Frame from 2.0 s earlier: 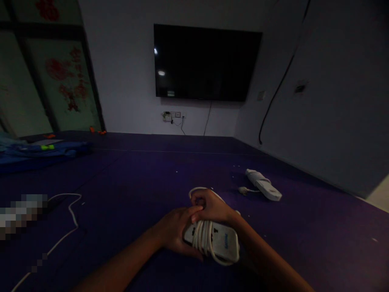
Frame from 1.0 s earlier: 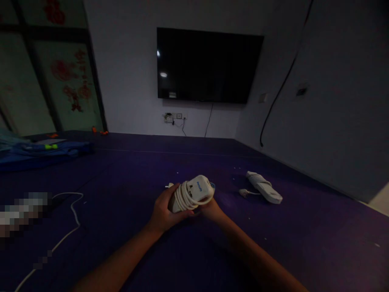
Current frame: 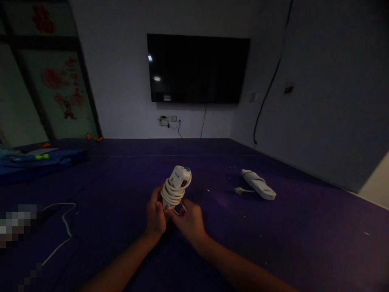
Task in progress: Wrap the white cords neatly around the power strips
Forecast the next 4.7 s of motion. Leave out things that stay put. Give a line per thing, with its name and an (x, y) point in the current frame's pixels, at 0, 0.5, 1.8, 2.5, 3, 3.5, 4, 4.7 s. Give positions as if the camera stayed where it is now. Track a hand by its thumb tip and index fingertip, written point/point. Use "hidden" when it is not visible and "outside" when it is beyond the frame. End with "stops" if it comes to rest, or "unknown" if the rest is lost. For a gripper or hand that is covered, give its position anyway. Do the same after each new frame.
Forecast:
white power strip with thick cord and blue logo: (175, 188) (181, 187) (154, 175) (180, 200) (200, 258) (183, 190) (176, 185) (183, 187)
left hand: (156, 203)/(165, 186) (174, 195)/(168, 183) (158, 185)/(150, 186) (176, 213)/(172, 205) (173, 259)/(178, 244) (175, 201)/(174, 200) (175, 197)/(169, 193) (183, 206)/(176, 195)
right hand: (166, 212)/(174, 210) (179, 198)/(178, 205) (187, 195)/(189, 197) (194, 195)/(197, 192) (190, 213)/(192, 211) unknown

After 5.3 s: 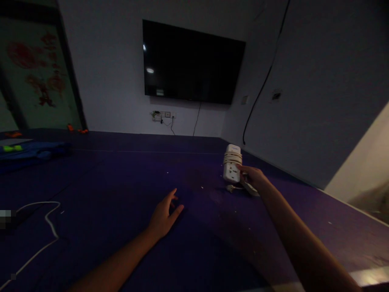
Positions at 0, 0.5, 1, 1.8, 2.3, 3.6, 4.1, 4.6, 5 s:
white power strip with thick cord and blue logo: (233, 163) (253, 173) (269, 182) (266, 181) (266, 183) stops
left hand: (182, 207)/(177, 191) (182, 205)/(180, 194) (182, 206)/(181, 197) (182, 206)/(182, 198) (183, 205)/(182, 199) (184, 208)/(177, 224) stops

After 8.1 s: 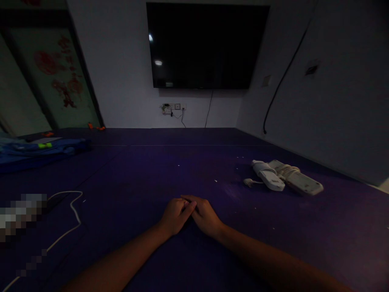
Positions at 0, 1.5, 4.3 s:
left hand: (196, 203)/(186, 217) (195, 203)/(187, 217) (180, 191)/(186, 184)

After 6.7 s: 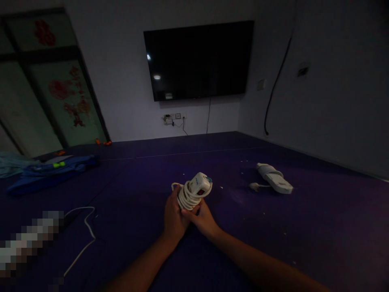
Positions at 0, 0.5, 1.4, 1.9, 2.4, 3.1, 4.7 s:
white power strip with thick cord and blue logo: (194, 192) (197, 189) (191, 198) (191, 198) (183, 195) (185, 192) (182, 193)
left hand: (196, 210)/(180, 187) (192, 204)/(176, 184) (197, 207)/(176, 186) (197, 208)/(177, 185) (191, 204)/(171, 184) (194, 205)/(174, 182) (183, 200)/(178, 187)
right hand: (183, 212)/(186, 192) (198, 192)/(193, 190) (194, 198)/(187, 202) (192, 199)/(186, 200) (190, 200)/(193, 195) (202, 192)/(199, 192) (198, 186)/(196, 190)

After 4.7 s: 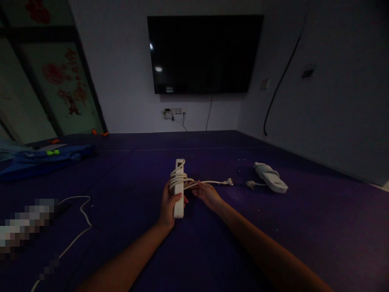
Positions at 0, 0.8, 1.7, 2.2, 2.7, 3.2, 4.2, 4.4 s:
white power strip with thick cord and blue logo: (179, 187) (181, 194) (187, 193) (185, 191) (184, 191) (186, 194) (182, 189) (185, 190)
left hand: (181, 193)/(175, 181) (179, 195)/(188, 188) (181, 193)/(189, 189) (184, 191)/(187, 186) (182, 192)/(188, 190) (191, 201)/(185, 185) (180, 198)/(186, 185) (182, 197)/(188, 187)
right hand: (196, 181)/(193, 184) (208, 172)/(204, 183) (218, 168)/(212, 175) (207, 177)/(204, 187) (191, 187)/(189, 191) (196, 184)/(194, 183) (195, 184)/(191, 187) (194, 185)/(194, 188)

